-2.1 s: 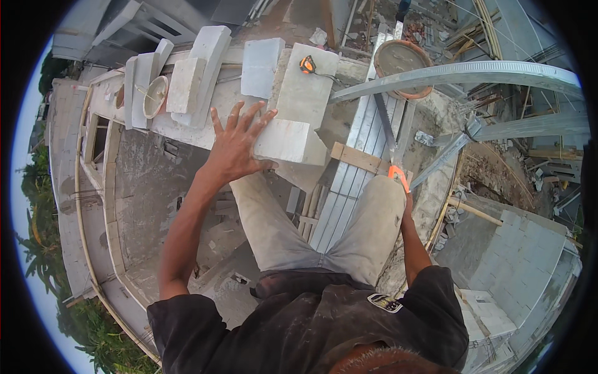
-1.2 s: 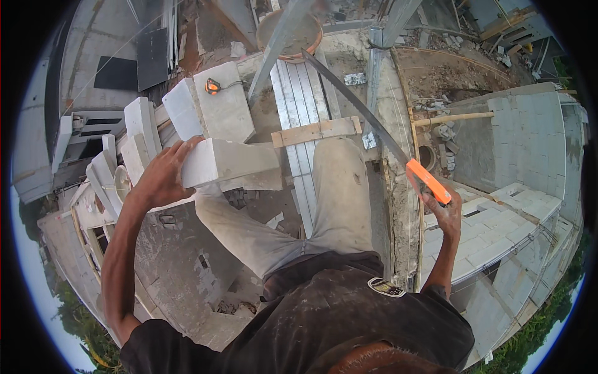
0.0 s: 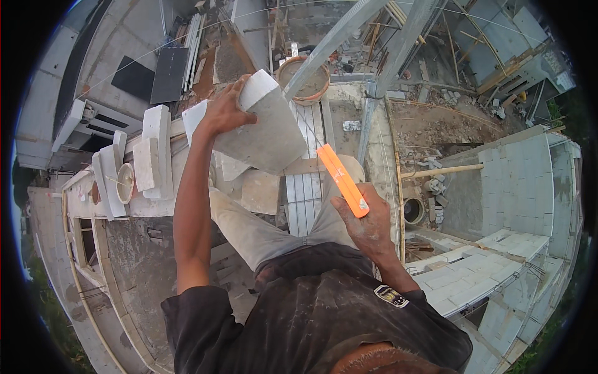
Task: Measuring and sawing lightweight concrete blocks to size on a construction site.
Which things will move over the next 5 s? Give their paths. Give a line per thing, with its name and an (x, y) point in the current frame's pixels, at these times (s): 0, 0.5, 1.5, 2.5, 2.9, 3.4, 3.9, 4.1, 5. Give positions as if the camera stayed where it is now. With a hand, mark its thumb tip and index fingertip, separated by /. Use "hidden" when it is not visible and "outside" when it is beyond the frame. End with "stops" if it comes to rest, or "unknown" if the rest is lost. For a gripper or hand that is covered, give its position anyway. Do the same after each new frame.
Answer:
hand saw with orange handle: (323, 148) (308, 132) (321, 129) (294, 159) (271, 142) (239, 122) (222, 126) (216, 157) (239, 163)
large angle-cut lightweight concrete block: (262, 126) (255, 132) (264, 131) (216, 177) (218, 180) (218, 177) (207, 181) (204, 187) (211, 185)
left hand: (255, 120)/(248, 76) (253, 125)/(240, 79) (267, 125)/(262, 78) (196, 195)/(170, 155) (209, 201)/(186, 166) (203, 196)/(181, 167) (203, 182)/(179, 164) (194, 164)/(179, 160) (185, 153)/(172, 158)
right hand: (332, 201)/(347, 194) (335, 185)/(347, 179) (342, 183)/(356, 180) (323, 205)/(334, 195) (305, 175)/(313, 167) (275, 141)/(283, 135) (257, 147)/(264, 138) (258, 180)/(262, 166) (282, 191)/(288, 179)

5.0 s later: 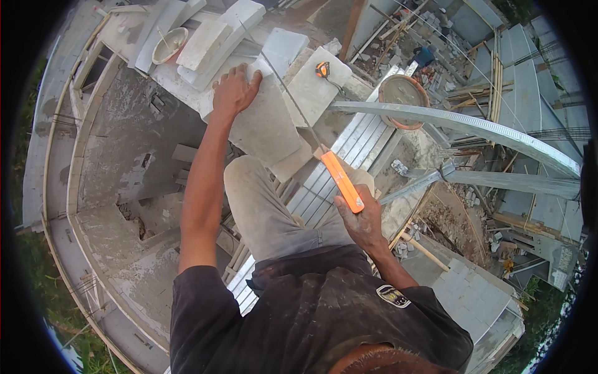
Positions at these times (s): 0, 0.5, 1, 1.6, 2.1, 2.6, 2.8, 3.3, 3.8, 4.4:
hand saw with orange handle: (315, 138) (308, 145) (311, 141) (321, 161) (312, 145) (323, 160) (286, 100) (281, 92) (281, 94) (289, 105)
left hand: (261, 73)/(242, 65) (263, 72)/(245, 64) (264, 70)/(246, 65) (259, 67)/(243, 63) (260, 66)/(242, 65) (254, 64)/(238, 62) (255, 64)/(238, 61) (259, 64)/(243, 62) (259, 68)/(244, 66) (268, 66)/(254, 61)
right hand: (332, 199)/(344, 192) (323, 201)/(333, 195) (330, 204)/(341, 188) (345, 231)/(358, 207) (334, 197)/(347, 175) (343, 203)/(354, 181) (305, 146)/(314, 124) (308, 140)/(316, 122) (302, 142)/(310, 122) (295, 157)/(308, 132)

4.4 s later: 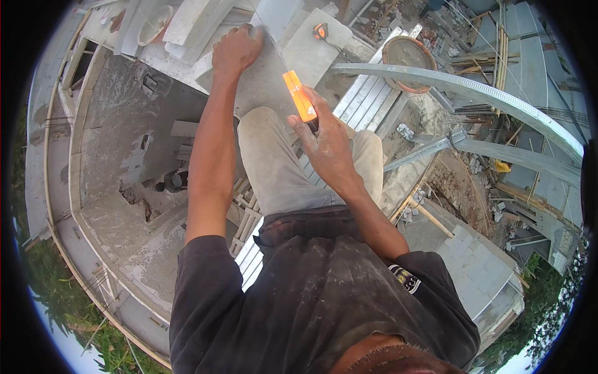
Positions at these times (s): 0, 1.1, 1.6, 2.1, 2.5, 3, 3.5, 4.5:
hand saw with orange handle: (285, 68) (280, 60) (282, 69) (290, 82) (280, 62) (284, 70) (291, 84) (310, 88)
large angle-cut lightweight concrete block: (254, 82) (244, 77) (245, 79) (249, 77) (249, 77) (250, 78) (251, 81) (266, 89)
left hand: (259, 30)/(244, 27) (247, 25)/(235, 25) (250, 31)/(237, 29) (248, 26)/(236, 25) (254, 21)/(240, 20) (256, 28)/(243, 27) (258, 27)/(245, 26) (263, 84)/(259, 39)
right hand: (296, 125)/(309, 96) (298, 107)/(308, 89) (300, 113)/(308, 91) (308, 126)/(321, 104) (298, 105)/(306, 87) (300, 116)/(309, 96) (303, 132)/(313, 110) (339, 130)/(347, 114)

